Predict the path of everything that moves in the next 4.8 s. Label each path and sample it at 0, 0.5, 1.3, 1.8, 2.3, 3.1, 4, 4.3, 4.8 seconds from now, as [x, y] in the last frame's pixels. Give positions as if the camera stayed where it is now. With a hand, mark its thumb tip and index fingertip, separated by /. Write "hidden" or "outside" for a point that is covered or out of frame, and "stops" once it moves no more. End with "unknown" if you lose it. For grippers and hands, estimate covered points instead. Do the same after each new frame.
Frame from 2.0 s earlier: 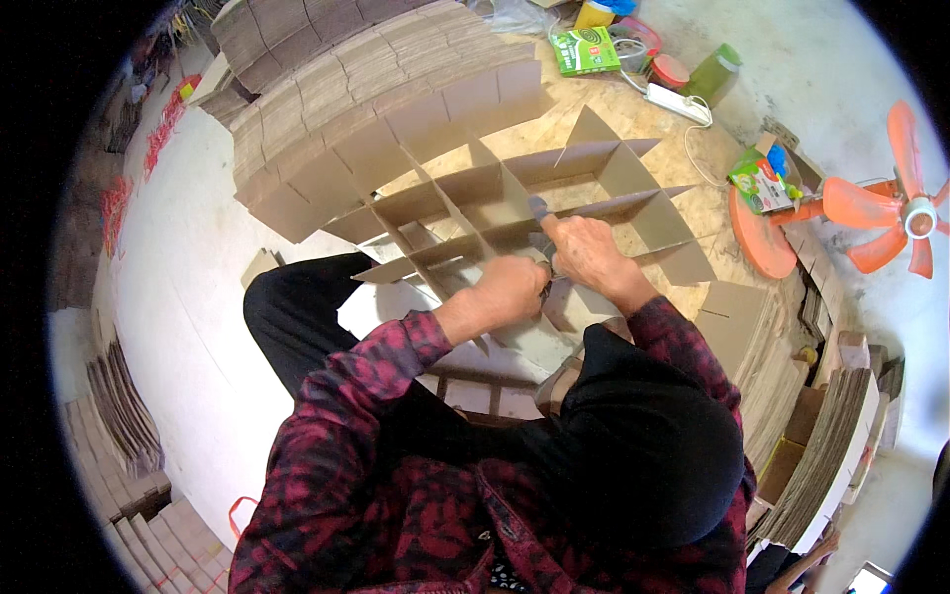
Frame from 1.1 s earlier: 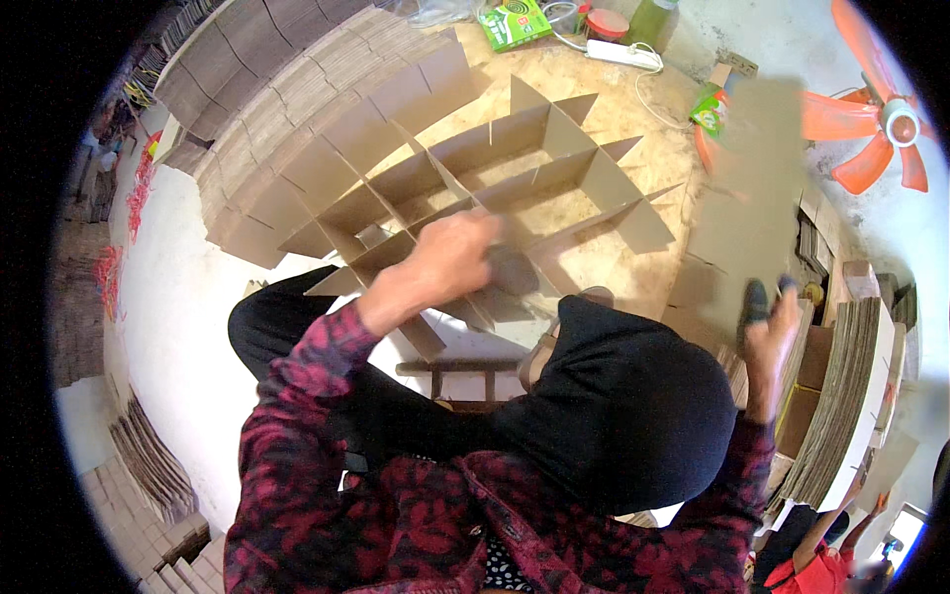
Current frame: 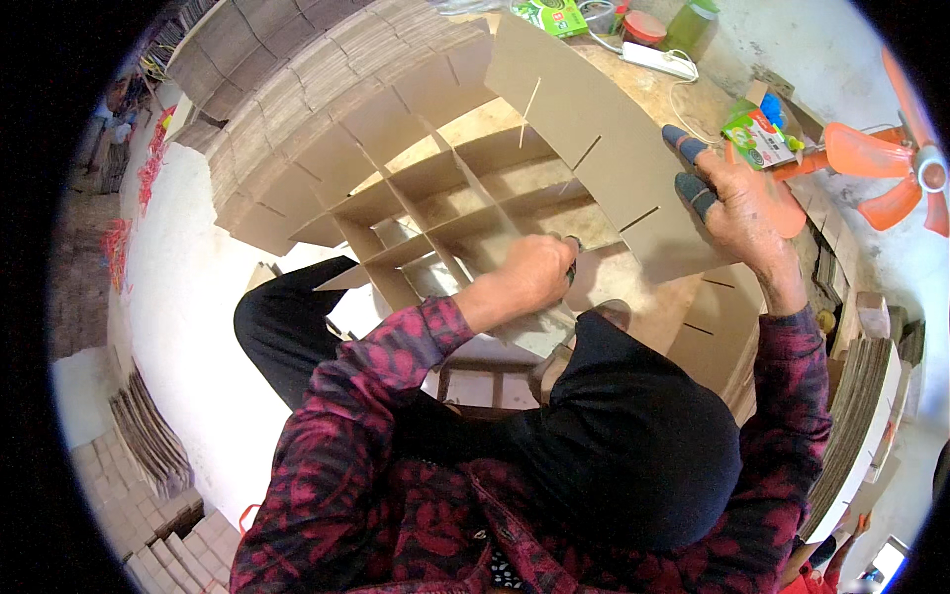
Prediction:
cardboard divider grid: [468, 215] [482, 211] [491, 203] [480, 199] [486, 251] [184, 259] hidden hidden hidden
short slotted cardboard strip: [601, 146] [585, 170] [567, 171] [558, 173] hidden hidden hidden hidden hidden
short slotted cardboard strip: hidden hidden hidden [739, 292] [739, 292] [739, 292] [536, 15] [497, 1] [557, 32]
long slotted cardboard strip: hidden hidden hidden hidden hidden [368, 151] [412, 96] [397, 123] [437, 162]
left hand: [560, 271]/[560, 262] [561, 276]/[562, 260] [558, 255]/[560, 249] [524, 294]/[548, 266] [419, 313]/[438, 267] [198, 340]/[183, 335] [406, 73]/[404, 56] [420, 85]/[423, 77] [515, 115]/[520, 108]
right hand: [696, 183]/[673, 141] [656, 212]/[632, 185] [634, 217]/[615, 189] [617, 229]/[606, 214] [503, 229]/[500, 223] [660, 398]/[680, 386] [590, 105]/[601, 49] [545, 92]/[552, 26] [592, 138]/[600, 71]

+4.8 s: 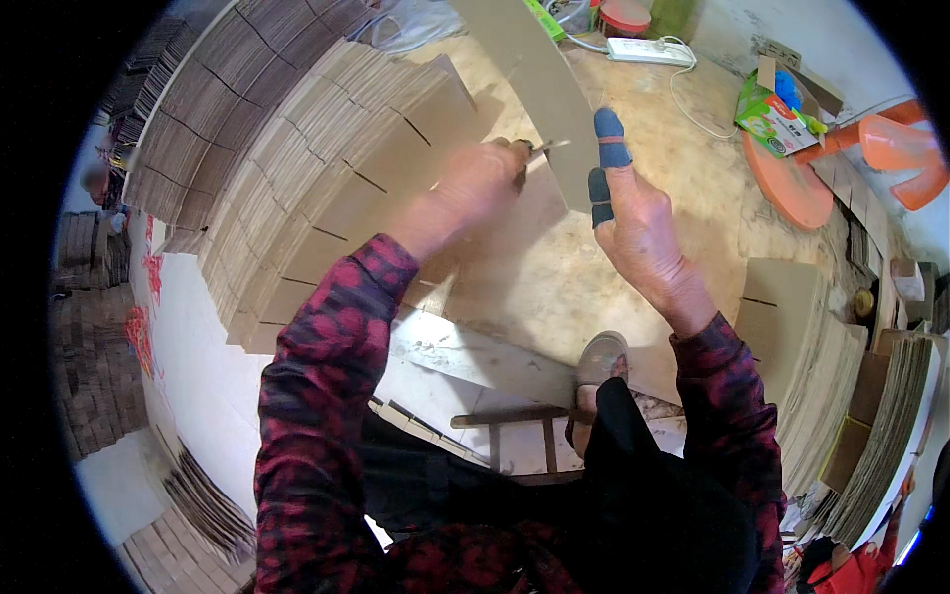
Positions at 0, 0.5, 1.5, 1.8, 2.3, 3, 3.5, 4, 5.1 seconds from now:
short slotted cardboard strip: [542, 89] [565, 144] [553, 98] [597, 116] [595, 150] [581, 199] [594, 179] [593, 184] [616, 190]
long slotted cardboard strip: [438, 245] [490, 285] [498, 293] [516, 289] [517, 285] [488, 318] [494, 323] [496, 329] [537, 342]
long slotted cardboard strip: [364, 215] [364, 215] [427, 217] [478, 218] [487, 239] [476, 273] [486, 282] [488, 283] [543, 294]
long slotted cardboard strip: hidden hidden [355, 202] [355, 202] [355, 202] [374, 158] [394, 202] [392, 196] [480, 194]
left hand: [512, 174]/[516, 164] [492, 164]/[473, 127] [481, 152]/[493, 141] [528, 165]/[540, 152] [556, 188]/[564, 172] [366, 135]/[351, 122] [410, 169]/[404, 162] [378, 167]/[380, 162] [543, 145]/[547, 138]
right hand: [609, 200]/[607, 118] [633, 207]/[633, 153] [629, 198]/[615, 114] [647, 218]/[644, 135] [643, 227]/[632, 168] [614, 236]/[597, 167] [633, 228]/[619, 151] [630, 227]/[621, 153] [650, 244]/[637, 174]

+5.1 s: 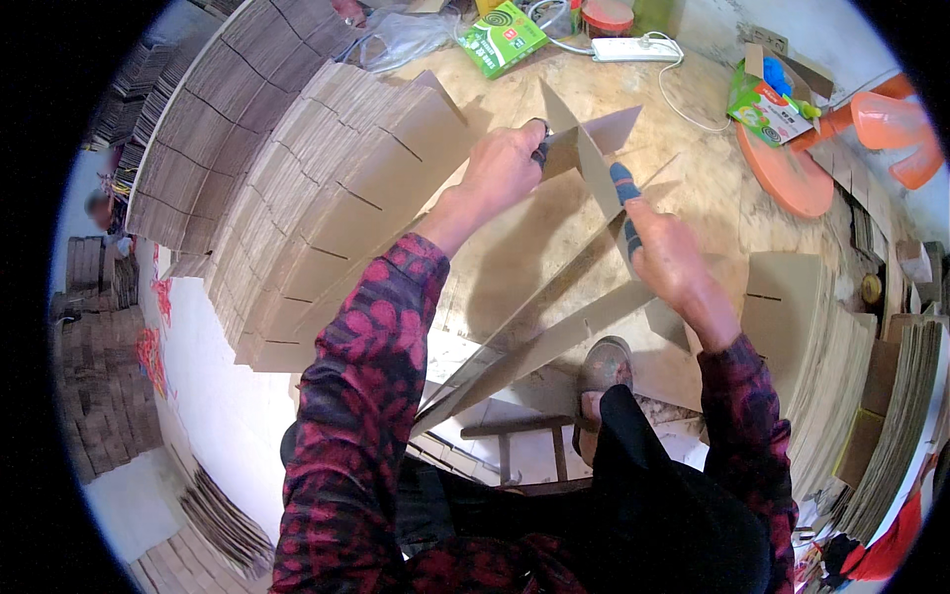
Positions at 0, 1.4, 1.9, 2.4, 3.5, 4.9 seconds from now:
short slotted cardboard strip: [606, 193] [700, 126] stops
long slotted cardboard strip: [534, 352] [618, 307] [684, 260] [652, 262] [628, 280] [583, 321]
long slotted cardboard strip: [534, 304] [455, 347] stops
long slotted cardboard strip: [468, 208] [424, 235] [424, 235] [424, 235] [518, 178] [405, 393]
short slotted cardboard strip: [779, 304] [854, 315] [527, 319] [502, 296] [481, 277] [388, 338]
short slotted cardboard strip: hidden [774, 357] [774, 357] [774, 357] [774, 357] [742, 267]
left hand: [528, 154]/[531, 146] [498, 370]/[503, 359] [524, 348]/[519, 345] [525, 352]/[526, 344] [417, 250]/[419, 238] [508, 359]/[507, 352]
right hand: [642, 247]/[624, 176] [811, 416]/[828, 405] [633, 326]/[629, 261] [616, 354]/[609, 282] [605, 367]/[585, 340] [776, 372]/[791, 341]

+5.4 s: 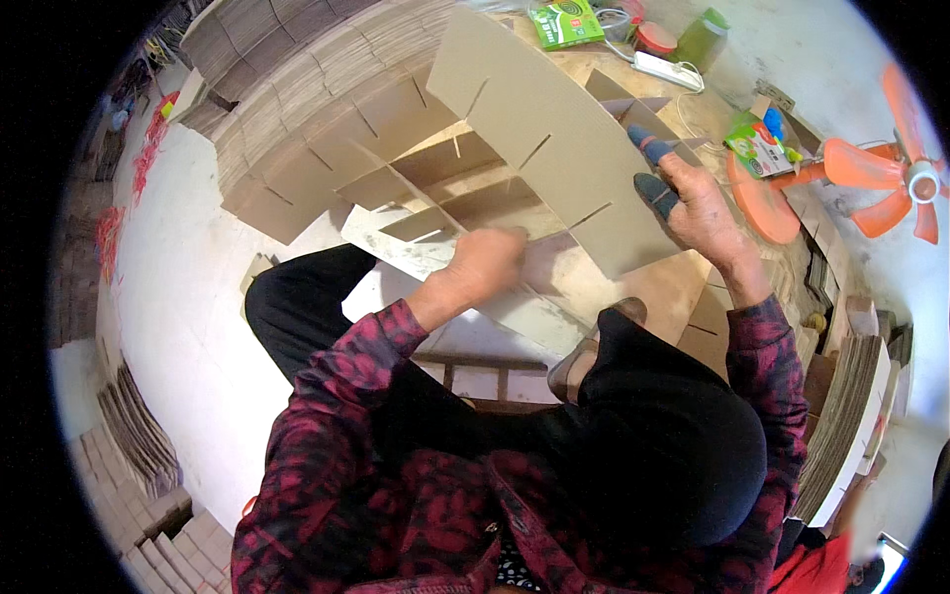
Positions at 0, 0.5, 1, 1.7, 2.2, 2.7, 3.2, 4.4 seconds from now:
long slotted cardboard strip: [542, 245] [544, 250] [540, 244] [586, 242] [561, 261] [555, 264] [559, 263] [584, 257]
short slotted cardboard strip: [549, 141] [534, 156] [507, 171] [449, 213] stops
short slotted cardboard strip: hidden hidden [740, 289] [729, 315] [705, 197] [588, 165] [561, 166] [513, 186]
short slotted cardboard strip: hidden hidden hidden hidden [630, 159] [653, 135] [636, 140] [640, 204]
left hand: [509, 259]/[509, 251] [507, 271]/[510, 258] [503, 271]/[506, 257] [539, 257]/[543, 247] [512, 277]/[515, 267] [521, 279]/[524, 270] [521, 283]/[529, 266] [534, 276]/[547, 256]
right hand: [645, 184]/[635, 144] [633, 199]/[611, 153] [593, 233]/[572, 209] [732, 392]/[751, 381] [750, 241]/[746, 233] [668, 226]/[673, 177] [647, 206]/[636, 160] [685, 217]/[707, 197]

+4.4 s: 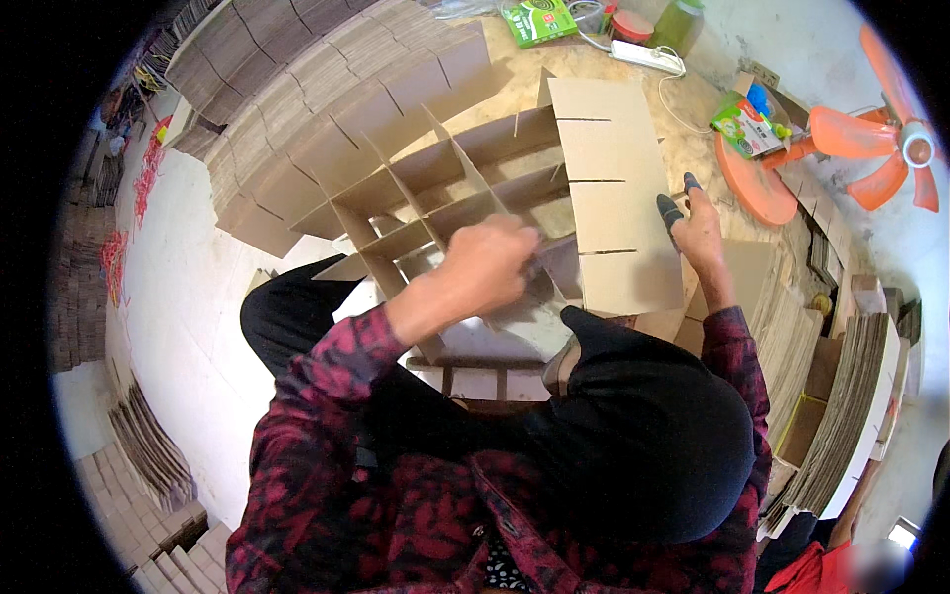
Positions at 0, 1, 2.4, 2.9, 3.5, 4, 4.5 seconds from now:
long slotted cardboard strip: [552, 249] [579, 242] [585, 243] hidden hidden hidden hidden
short slotted cardboard strip: [616, 193] [691, 161] [600, 152] [584, 150] [590, 138] [591, 144] [575, 165]
left hand: [506, 272]/[518, 252] [544, 257]/[550, 246] [557, 261]/[561, 245] [566, 262]/[569, 252] [582, 251]/[586, 239] stops
right hand: [664, 201]/[687, 179] [751, 188]/[754, 185] [681, 188]/[660, 147] [684, 180]/[658, 137] [690, 154]/[673, 124] [681, 156]/[666, 124] [668, 197]/[645, 161]

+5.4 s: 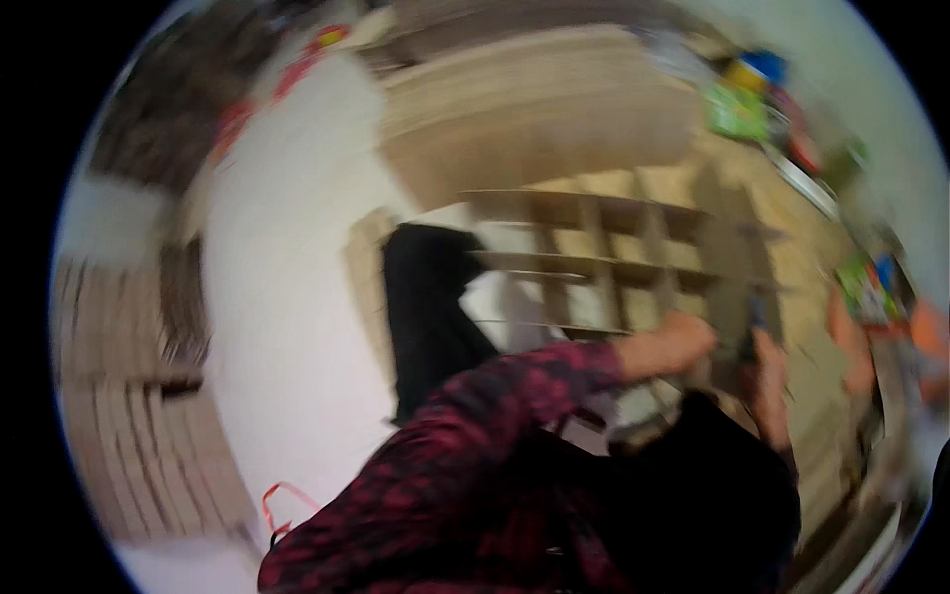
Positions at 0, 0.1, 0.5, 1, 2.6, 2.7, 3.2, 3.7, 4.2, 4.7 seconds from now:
short slotted cardboard strip: [730, 290] [716, 280] [720, 300] [718, 305] hidden hidden hidden hidden hidden hidden
short slotted cardboard strip: [814, 378] [814, 378] [814, 378] [790, 402] [726, 215] [731, 206] [820, 195] [806, 162] [752, 132] [736, 121]
cardboard divider grid: [616, 275] [626, 277] [655, 272] [676, 280] [642, 248] [638, 252] [322, 162] hidden hidden hidden
long slotted cardboard strip: [542, 148] [542, 148] [542, 148] [542, 148] [542, 148] [542, 148] [542, 148] [542, 148] [578, 135] [608, 171]
left hand: [687, 362]/[690, 354] [681, 357]/[682, 351] [683, 349]/[689, 340] [679, 334]/[683, 327] [628, 268]/[649, 254] [628, 265]/[646, 256] [299, 235]/[282, 208] [381, 182]/[373, 166] [615, 116]/[625, 97] [639, 154]/[647, 150]
right hand: [746, 356]/[748, 332] [740, 343]/[738, 321] [768, 335]/[770, 316] [759, 462]/[789, 452] [785, 278]/[774, 273] [785, 289]/[774, 285] [854, 325]/[852, 299] [834, 252]/[834, 244] [756, 206]/[768, 191] [742, 202]/[751, 159]

